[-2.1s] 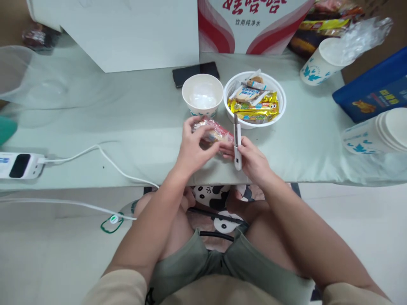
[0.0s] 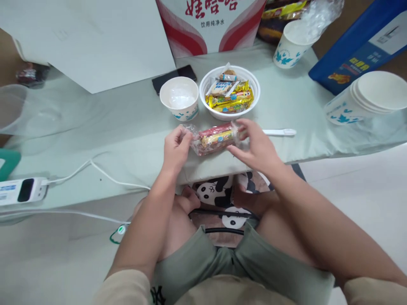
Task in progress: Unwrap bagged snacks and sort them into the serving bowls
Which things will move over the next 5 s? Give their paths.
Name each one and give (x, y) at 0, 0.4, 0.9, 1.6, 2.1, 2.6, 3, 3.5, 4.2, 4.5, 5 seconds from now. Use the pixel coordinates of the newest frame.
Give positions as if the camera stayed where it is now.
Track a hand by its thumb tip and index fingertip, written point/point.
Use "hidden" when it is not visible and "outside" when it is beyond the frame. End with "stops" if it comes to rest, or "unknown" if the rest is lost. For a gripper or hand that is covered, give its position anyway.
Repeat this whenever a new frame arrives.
bunch of red, brown and yellow snack bars: (215, 139) (217, 144) (215, 151) (220, 150) (216, 154) (210, 157) (211, 155) (214, 161) (290, 92) (223, 92) (218, 93)
clear plastic wrap sheet: (213, 138) (211, 142) (212, 153) (221, 155) (215, 168) (206, 169) (205, 165) (200, 159) (209, 159) (211, 166) (204, 169)
left hand: (192, 131)/(189, 140) (168, 140)/(168, 143) (188, 148)/(190, 148) (203, 167)/(206, 161) (197, 169)/(195, 166) (191, 140)/(195, 147) (183, 135)/(190, 138) (175, 129)/(180, 139) (178, 130)/(181, 142) (181, 134)/(180, 147) (179, 134)/(179, 147)
right hand: (235, 142)/(234, 125) (254, 137)/(250, 136) (235, 149)/(232, 152) (228, 164)/(228, 164) (230, 160)/(231, 153) (217, 164)/(202, 145) (216, 164)/(202, 143) (217, 163)/(206, 152) (264, 97)/(270, 81) (222, 109)/(224, 69) (223, 97)/(218, 83)

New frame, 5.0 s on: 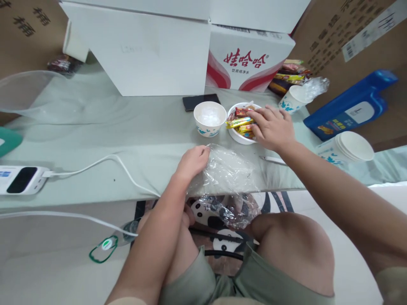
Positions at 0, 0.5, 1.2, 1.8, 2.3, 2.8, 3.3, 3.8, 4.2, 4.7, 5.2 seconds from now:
bunch of red, brown and yellow snack bars: (245, 121) (251, 118) (253, 121) (253, 119) (250, 118) (255, 119) stops
clear plastic wrap sheet: (226, 182) (230, 183) (225, 182) (226, 184) (226, 183) (226, 173) (236, 173) (241, 177) (240, 171) (224, 160) (222, 163)
left hand: (208, 148)/(205, 159) (208, 148)/(205, 159) (208, 148)/(205, 158) (207, 148)/(205, 158) (208, 147)/(204, 157) (212, 138)/(207, 152) (211, 144)/(206, 153) (222, 145)/(208, 148) (210, 137)/(206, 143) (192, 131)/(191, 137) (181, 132)/(176, 131)
right hand: (251, 125)/(247, 114) (264, 116)/(263, 107) (261, 135)/(258, 121) (261, 130)/(263, 122) (260, 123)/(257, 120) (247, 160)/(254, 145) (270, 150)/(264, 158) (276, 155)/(270, 163) (279, 155)/(274, 156) (254, 185)/(246, 181) (258, 180)/(252, 182)

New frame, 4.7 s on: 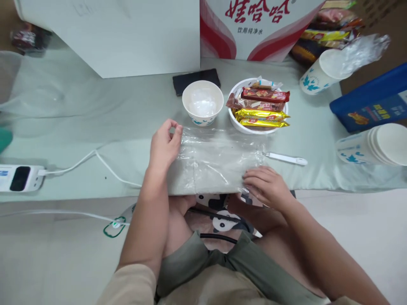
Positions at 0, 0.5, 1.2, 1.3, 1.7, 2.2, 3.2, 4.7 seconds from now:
clear plastic wrap sheet: (218, 161) (215, 164) (219, 173) (218, 176) (201, 170) (196, 173) (210, 166) (219, 189)
left hand: (181, 127)/(179, 133) (166, 129)/(160, 128) (185, 181)/(184, 182) (179, 177)/(177, 178) (160, 151)/(156, 150) (159, 155)/(156, 163) (176, 147)/(173, 133) (230, 164)/(220, 161)
right hand: (249, 188)/(241, 184) (253, 188)/(246, 188) (260, 183)/(269, 185) (269, 173)/(273, 176) (248, 178)/(247, 177) (236, 177)/(238, 180) (219, 197)/(215, 181) (238, 175)/(235, 167)

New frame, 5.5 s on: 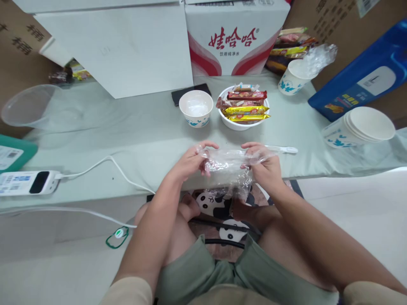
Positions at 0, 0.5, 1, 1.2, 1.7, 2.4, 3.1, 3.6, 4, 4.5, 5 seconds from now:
clear plastic wrap sheet: (228, 170) (227, 166) (229, 163) (226, 163) (224, 156) (229, 165) (193, 110) (190, 112) hidden hidden hidden
plastic-wrapped red and yellow snack sticks: hidden hidden hidden hidden hidden hidden hidden hidden hidden (78, 70) (80, 92)
left hand: (215, 154)/(218, 150) (217, 150)/(214, 148) (223, 155)/(220, 155) (218, 151)/(219, 149) (212, 149)/(210, 145) (228, 166)/(231, 158) (178, 131)/(181, 141) (127, 134)/(136, 142) (110, 141)/(118, 138) (107, 145)/(112, 137) (105, 143)/(112, 137)
right hand: (246, 156)/(245, 163) (245, 153)/(245, 148) (237, 155)/(240, 149) (234, 158)/(237, 156) (242, 158)/(238, 162) (230, 163)/(227, 158) (197, 112)/(193, 115) (178, 114)/(185, 120) (115, 105)/(119, 106) (84, 96)/(90, 94) unknown

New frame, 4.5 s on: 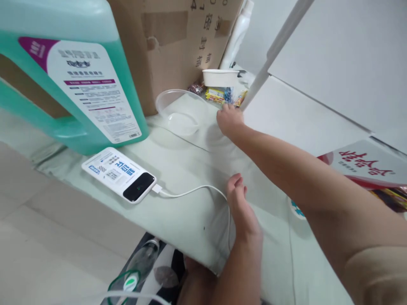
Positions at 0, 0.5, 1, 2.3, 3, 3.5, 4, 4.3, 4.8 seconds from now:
plastic-wrapped red and yellow snack sticks: (237, 101) (228, 116) (218, 134) (326, 249) outside outside (368, 284) (376, 289) (361, 290)
left hand: (237, 185)/(238, 175) (231, 179)/(233, 172) (229, 181)/(230, 186) (313, 214)/(310, 229) (361, 279)/(376, 280) outside/(375, 303) (373, 292)/(359, 281) outside/(355, 248) (374, 285)/(349, 260)

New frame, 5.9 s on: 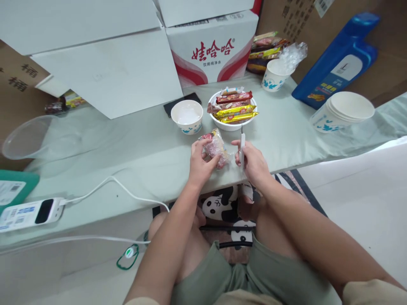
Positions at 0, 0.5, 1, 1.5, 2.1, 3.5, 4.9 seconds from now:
white utility knife: (242, 150) (229, 156) (251, 147) (270, 142) stops
bunch of red, brown and yellow snack bars: (234, 107) (234, 107) (234, 107) (234, 107) (234, 107) (240, 109) (275, 71)
plastic-wrapped red and yellow snack sticks: (215, 148) (213, 144) (203, 151) (203, 155) (212, 158) stops
white plastic serving bowl of snacks: (231, 110) (231, 110) (231, 110) (231, 110) (231, 110) (237, 113) (274, 77)
left hand: (218, 156)/(212, 142) (218, 152)/(208, 141) (206, 151)/(189, 142) (187, 145)/(185, 144) (184, 147)/(181, 144) (174, 131)/(171, 131) (176, 125)/(173, 127)
right hand: (238, 145)/(232, 146) (222, 152)/(230, 160) (252, 149)/(250, 148) (223, 165)/(211, 160) (228, 170)/(218, 170) (249, 121)/(253, 118) (278, 84)/(275, 84)

